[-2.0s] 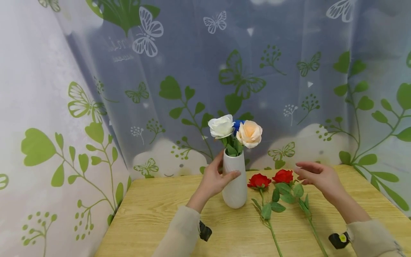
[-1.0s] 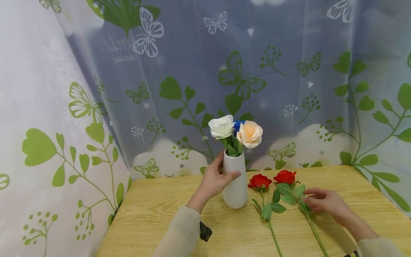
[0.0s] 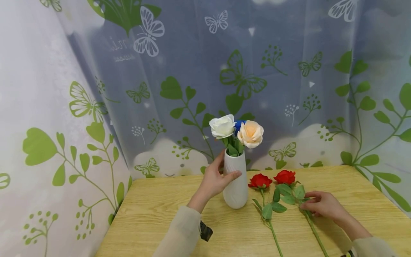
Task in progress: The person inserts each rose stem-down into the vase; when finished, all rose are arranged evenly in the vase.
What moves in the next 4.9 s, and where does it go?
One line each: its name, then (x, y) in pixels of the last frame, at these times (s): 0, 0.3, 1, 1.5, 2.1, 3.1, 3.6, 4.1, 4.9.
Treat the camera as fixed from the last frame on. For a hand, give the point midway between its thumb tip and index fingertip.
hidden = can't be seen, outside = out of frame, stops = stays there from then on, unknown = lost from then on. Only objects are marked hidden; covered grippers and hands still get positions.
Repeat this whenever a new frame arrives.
red rose with green stem: (298, 197) (298, 197) (296, 191) (294, 177) (296, 162) (322, 126) (331, 119) (304, 119) (296, 112)
right hand: (298, 196) (297, 198) (295, 192) (290, 181) (290, 166) (303, 133) (305, 125) (284, 131) (277, 124)

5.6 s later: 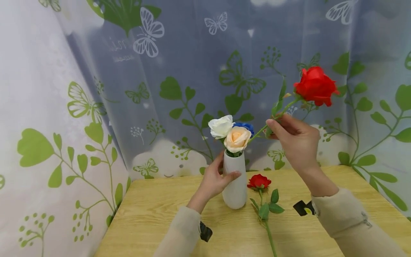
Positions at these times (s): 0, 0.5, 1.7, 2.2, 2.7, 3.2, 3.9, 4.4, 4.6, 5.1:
red rose with green stem: (284, 110) (263, 125) (243, 134) (244, 135) (243, 133) (243, 141) stops
right hand: (266, 123) (250, 138) (239, 144) (241, 146) (241, 137) (241, 146) (260, 156) (264, 177) (265, 184) (262, 201)

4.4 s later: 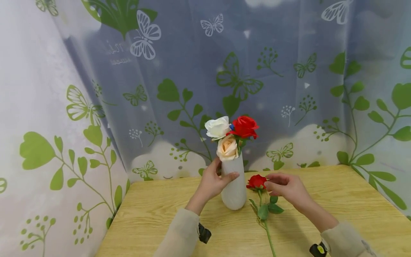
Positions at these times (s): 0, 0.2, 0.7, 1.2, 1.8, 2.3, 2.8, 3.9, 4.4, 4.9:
red rose with green stem: (262, 207) (262, 207) (262, 207) (260, 207) (259, 207) (259, 206) (265, 200) (268, 179) (274, 169) (290, 150)
right hand: (262, 177) (263, 184) (261, 202) (258, 206) (255, 208) (259, 207) (262, 201) (264, 177) (267, 170) (284, 151)

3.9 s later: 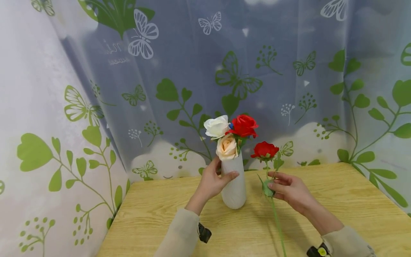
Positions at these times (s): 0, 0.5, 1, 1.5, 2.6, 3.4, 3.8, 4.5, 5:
red rose with green stem: (268, 178) (273, 168) (289, 149) (321, 124) (313, 111) (273, 122) (260, 130) (249, 142) (249, 141)
right hand: (264, 176) (267, 169) (284, 150) (308, 124) (301, 114) (259, 126) (251, 134) (241, 152) (248, 142)

